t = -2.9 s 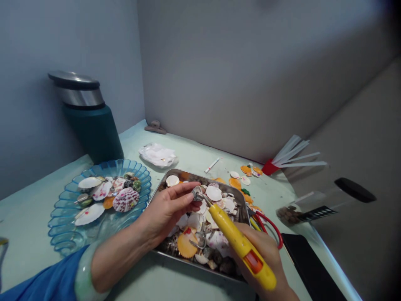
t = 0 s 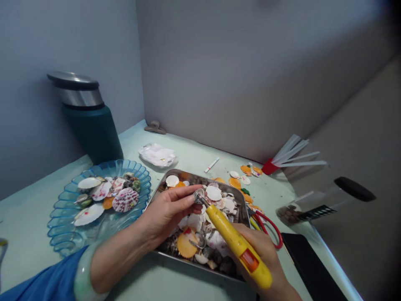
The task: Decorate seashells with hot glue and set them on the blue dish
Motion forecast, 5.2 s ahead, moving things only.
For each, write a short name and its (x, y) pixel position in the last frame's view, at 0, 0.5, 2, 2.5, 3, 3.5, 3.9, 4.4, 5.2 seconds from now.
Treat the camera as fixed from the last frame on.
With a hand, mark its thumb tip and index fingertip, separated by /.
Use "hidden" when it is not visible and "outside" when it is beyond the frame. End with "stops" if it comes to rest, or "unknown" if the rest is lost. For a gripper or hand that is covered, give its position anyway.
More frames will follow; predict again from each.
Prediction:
yellow hot glue gun: (238, 245) (239, 247) (247, 231) (246, 211) (241, 209) (256, 211) (249, 212) (249, 205) (240, 211)
small gray spiral seashell: (199, 196) (198, 195) (199, 196) (202, 202) (198, 198) (205, 209) (210, 213) (206, 215) (211, 223)
left hand: (199, 197)/(205, 188) (198, 196)/(203, 186) (198, 194)/(201, 186) (203, 203)/(205, 191) (200, 199)/(201, 188) (208, 220)/(210, 198) (210, 218)/(213, 202) (207, 210)/(210, 209) (213, 225)/(216, 215)
right hand: (225, 246)/(222, 242) (227, 247)/(223, 239) (231, 231)/(230, 235) (232, 226)/(231, 216) (231, 225)/(233, 222) (239, 222)/(237, 215) (233, 225)/(233, 216) (226, 215)/(227, 210) (220, 225)/(221, 217)

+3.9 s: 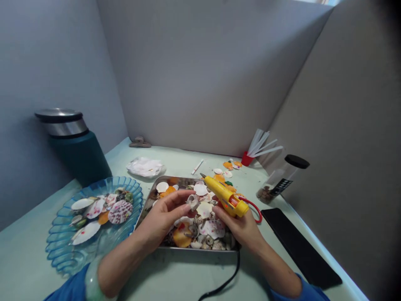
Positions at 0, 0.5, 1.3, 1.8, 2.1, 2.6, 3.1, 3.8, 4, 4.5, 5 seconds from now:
yellow hot glue gun: (225, 195) (223, 189) (217, 195) (217, 197) (220, 194) (222, 211) stops
small gray spiral seashell: (193, 201) (192, 205) (196, 210) (197, 212) (195, 207) (180, 189) (181, 189) stops
left hand: (193, 204)/(195, 193) (191, 200)/(195, 200) (197, 210)/(201, 204) (198, 213)/(201, 207) (196, 208)/(198, 200) (179, 187)/(180, 182) (181, 191)/(181, 182) stops
right hand: (214, 207)/(214, 202) (207, 201)/(208, 197) (204, 209)/(203, 204) (203, 211)/(203, 206) (205, 205)/(205, 200) (208, 220)/(209, 222) (207, 220)/(206, 221) (207, 218)/(206, 220) (208, 219)/(206, 221) stops

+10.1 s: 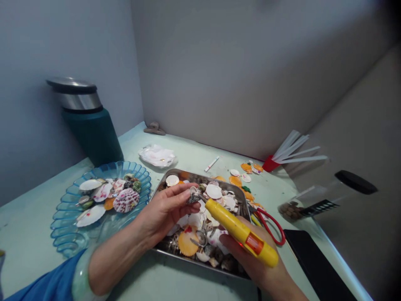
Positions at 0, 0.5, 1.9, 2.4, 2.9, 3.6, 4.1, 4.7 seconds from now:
right hand: (222, 234)/(224, 242) (221, 235)/(223, 242) (220, 235)/(222, 240) (223, 233)/(225, 242) (222, 231)/(226, 241) (222, 232)/(224, 239) (221, 230)/(219, 233) (221, 231)/(219, 232)

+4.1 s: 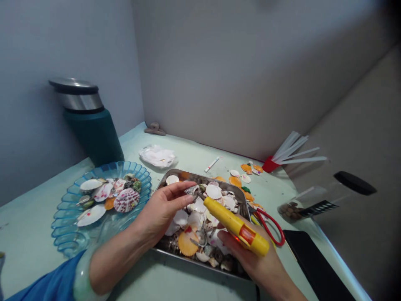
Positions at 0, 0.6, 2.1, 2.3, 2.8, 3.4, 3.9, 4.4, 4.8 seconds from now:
right hand: (221, 230)/(219, 233) (221, 231)/(219, 232) (221, 234)/(222, 240) (221, 234)/(222, 241) (219, 235)/(222, 242) (220, 234)/(225, 243) (219, 234)/(220, 239) (220, 234)/(218, 237) (220, 233)/(220, 240)

